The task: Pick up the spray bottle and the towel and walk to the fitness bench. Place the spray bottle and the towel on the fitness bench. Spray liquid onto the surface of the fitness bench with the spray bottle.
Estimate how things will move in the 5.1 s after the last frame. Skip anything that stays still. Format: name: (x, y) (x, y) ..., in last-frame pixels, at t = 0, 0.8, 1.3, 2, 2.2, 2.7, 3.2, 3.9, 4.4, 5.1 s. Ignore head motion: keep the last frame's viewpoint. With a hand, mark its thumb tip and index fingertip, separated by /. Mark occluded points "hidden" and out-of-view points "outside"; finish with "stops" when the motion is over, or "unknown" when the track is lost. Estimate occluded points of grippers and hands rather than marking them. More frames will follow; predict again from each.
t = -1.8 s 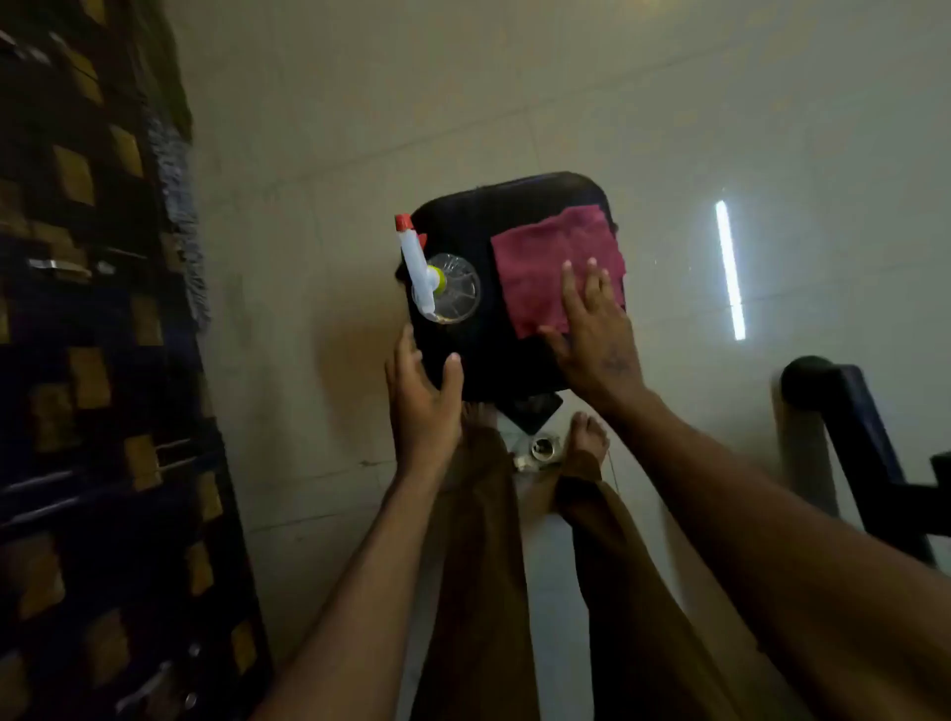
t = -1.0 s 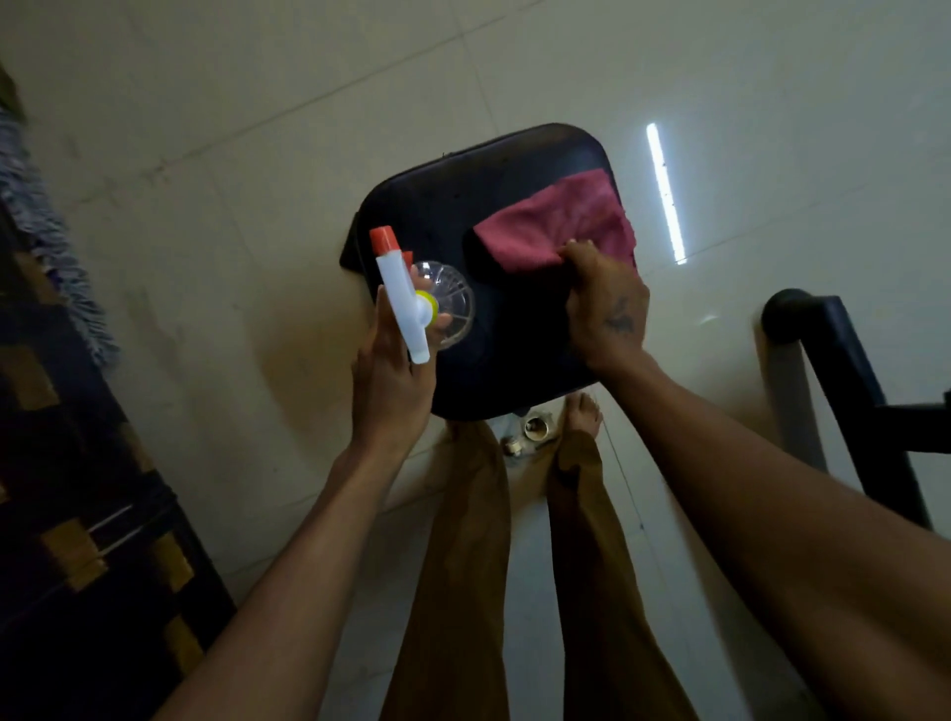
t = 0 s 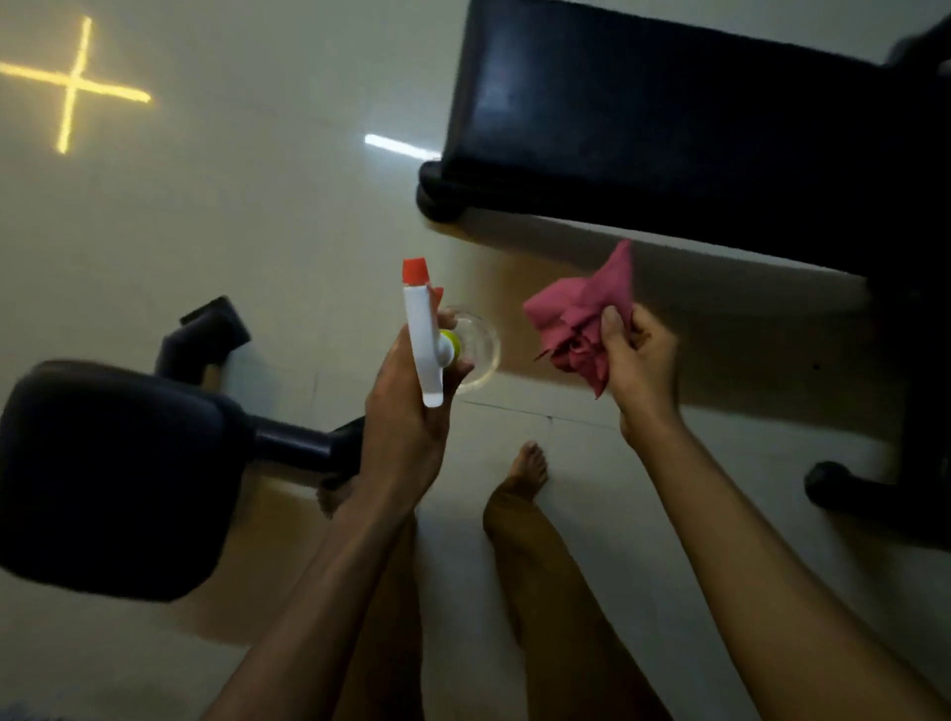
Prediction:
clear spray bottle with white and red trigger head: (449, 343) (910, 18) (870, 45) (943, 25) (941, 32) (898, 47) (914, 7) (660, 82) (630, 61) (614, 71)
pink towel: (584, 317) (943, 93) (818, 162) (850, 177) (843, 184) (858, 201) stops
left hand: (455, 358)/(438, 323) (900, 46)/(844, 50) (829, 84)/(822, 59) (914, 65)/(874, 55) (902, 75)/(880, 54) (864, 103)/(858, 48) (675, 109)/(653, 88) (584, 133)/(528, 79) (535, 77)/(501, 35) (512, 97)/(477, 63)
right hand: (608, 306)/(599, 303) outside (901, 128)/(925, 105) (930, 140)/outside (906, 168)/outside (920, 86)/(923, 23) (879, 8)/outside (602, 64)/(614, 79) (577, 44)/(591, 63) (559, 66)/(575, 87)

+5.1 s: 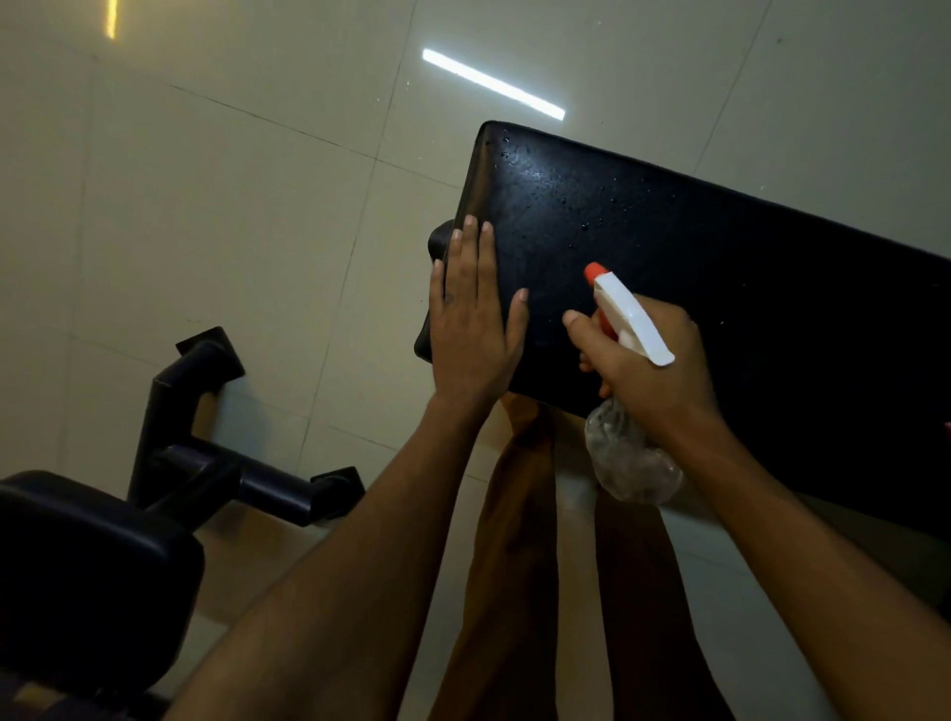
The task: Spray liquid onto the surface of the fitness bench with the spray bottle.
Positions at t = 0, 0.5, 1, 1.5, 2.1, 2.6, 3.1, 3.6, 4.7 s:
clear spray bottle with white and red trigger head: (630, 397) (640, 451) (670, 501) (617, 465) (721, 488) (732, 545) (735, 563) (820, 488) (859, 524)
left hand: (515, 287)/(475, 232) (509, 307)/(474, 253) (484, 290)/(461, 245) (450, 270)/(458, 241) (602, 324)/(588, 248) (604, 320)/(585, 245) (653, 328)/(643, 253) (670, 333)/(661, 252) (744, 329)/(759, 262)
right hand: (568, 316)/(588, 343) (582, 378)/(611, 409) (594, 433)/(621, 456) (542, 408)/(571, 432) (673, 409)/(688, 447) (688, 461)/(699, 498) (681, 478)/(706, 520) (808, 394)/(799, 426) (861, 435)/(857, 473)

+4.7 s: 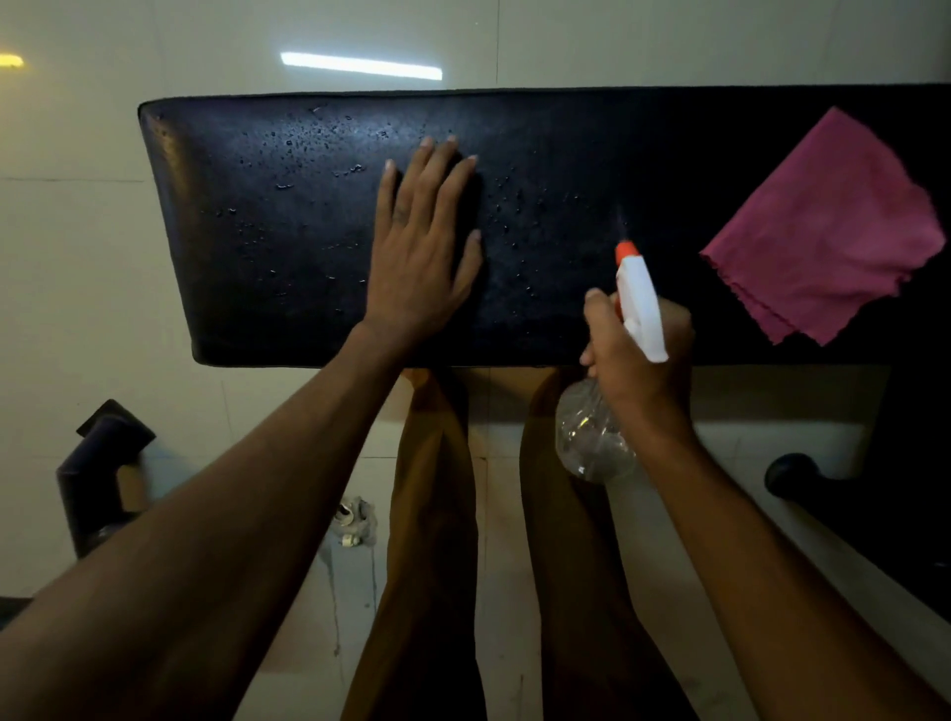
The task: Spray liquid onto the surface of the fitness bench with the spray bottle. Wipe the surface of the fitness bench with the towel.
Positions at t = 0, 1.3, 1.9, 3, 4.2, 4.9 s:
clear spray bottle with white and red trigger head: (612, 379) (662, 368) (645, 503) outside outside outside
pink towel: (825, 227) (825, 227) (825, 227) (825, 227) (824, 248) (654, 144)
left hand: (476, 227)/(455, 155) (588, 234)/(574, 153) (599, 235)/(577, 154) (808, 205)/(783, 165) (875, 219)/(918, 151) (631, 77)/(589, 3)
right hand: (594, 293)/(595, 331) (711, 279)/(718, 325) (675, 433)/(689, 467) outside (913, 304)/outside (759, 87)/outside

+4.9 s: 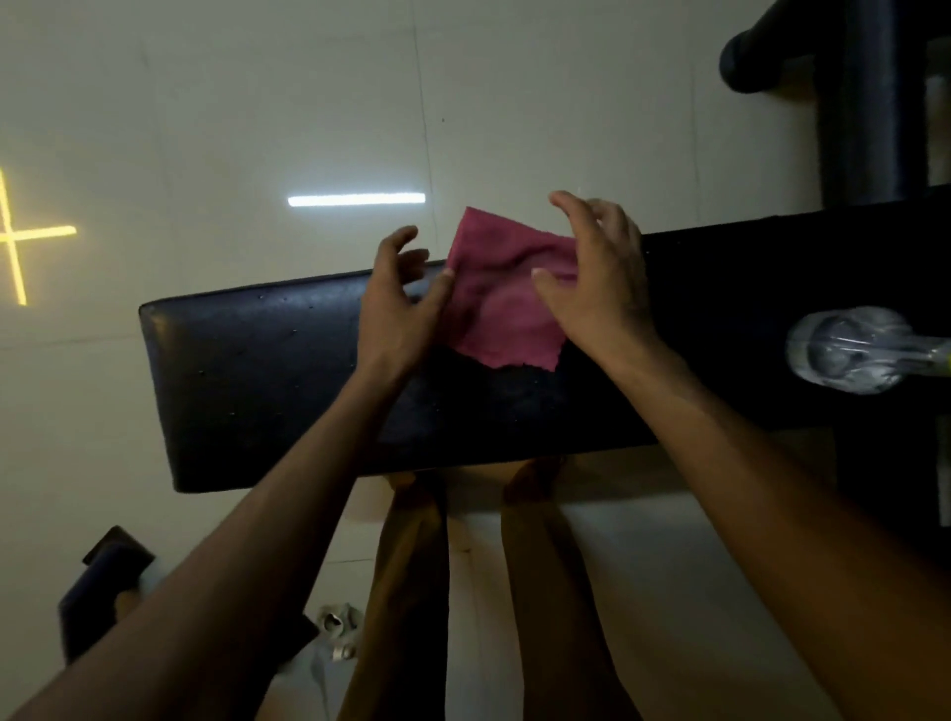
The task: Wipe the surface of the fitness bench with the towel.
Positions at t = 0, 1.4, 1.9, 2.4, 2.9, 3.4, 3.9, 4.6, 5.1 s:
pink towel: (508, 290) (508, 300) (497, 289) (441, 293) (358, 317) (303, 326) (254, 325) (245, 347) (224, 357)
left hand: (448, 270)/(417, 228) (334, 343)/(306, 293) (335, 341)/(307, 291) (330, 348)/(295, 294) (256, 380)/(211, 337) (244, 380)/(207, 338) (184, 376)/(150, 327) (282, 350)/(255, 301) (252, 349)/(225, 306)
right hand: (538, 266)/(555, 197) (468, 313)/(490, 271) (453, 298)/(483, 258) (391, 299)/(418, 257) (312, 340)/(319, 292) (260, 360)/(254, 313) (226, 362)/(211, 303) (369, 332)/(368, 280) (370, 331)/(368, 279)

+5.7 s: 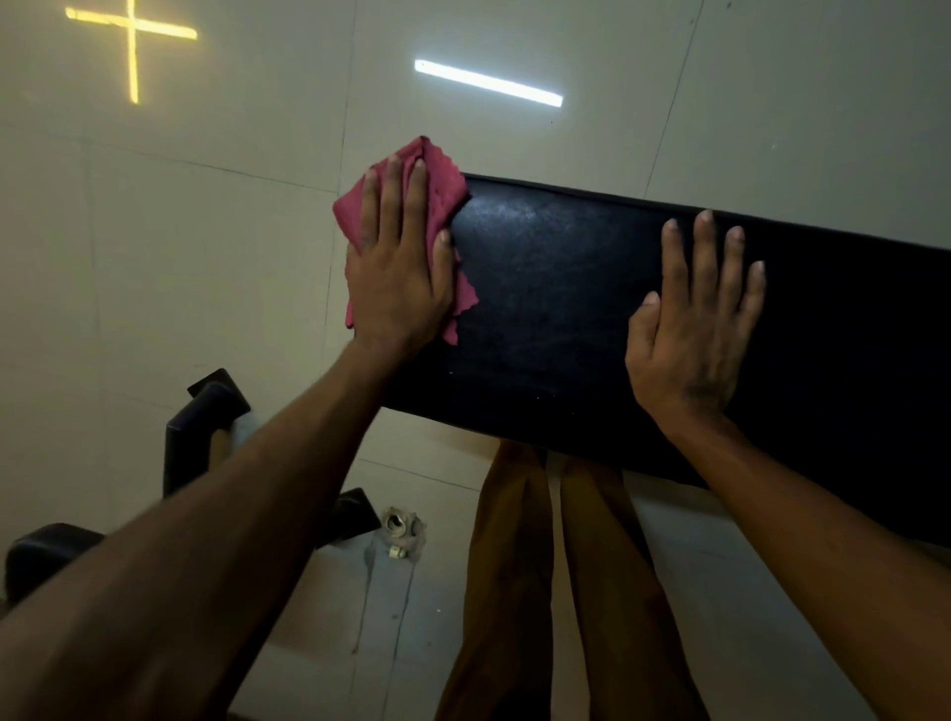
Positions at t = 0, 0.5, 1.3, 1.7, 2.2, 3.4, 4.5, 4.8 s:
pink towel: (404, 238) (419, 317) (478, 358) (480, 373) (479, 377) (619, 427) (661, 433) (733, 455)
left hand: (440, 230)/(409, 172) (459, 313)/(417, 261) (516, 340)/(443, 322) (363, 388)/(345, 350) (410, 290)/(397, 231) (471, 313)/(449, 251) (481, 319)/(475, 251) (582, 362)/(574, 288)
right hand: (655, 294)/(690, 224) (654, 293)/(688, 223) (661, 292)/(687, 222) (602, 358)/(593, 293) (446, 425)/(417, 370) (589, 443)/(593, 395) (600, 453)/(644, 402) (681, 449)/(727, 412)

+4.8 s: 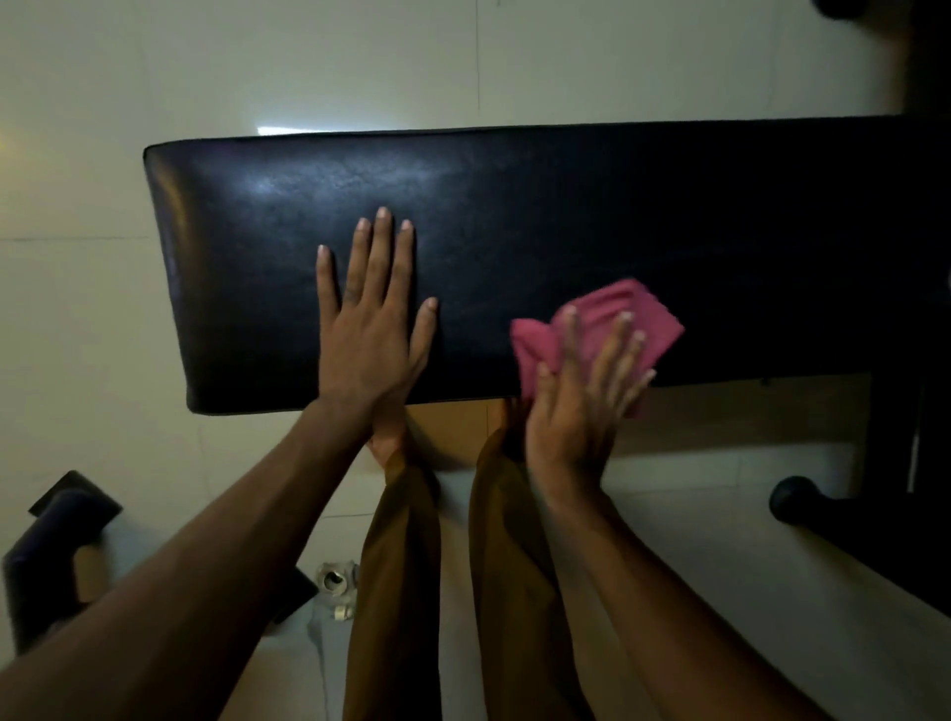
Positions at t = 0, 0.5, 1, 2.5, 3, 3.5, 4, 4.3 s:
pink towel: (591, 345) (589, 209) (570, 251) (647, 229) (637, 202) (651, 318) (647, 335) (653, 327)
right hand: (548, 356)/(576, 309) (530, 196)/(560, 134) (514, 263)/(527, 201) (589, 216)/(632, 162) (584, 200)/(597, 133) (622, 309)/(670, 273) (599, 357)/(625, 300) (609, 351)/(627, 293)

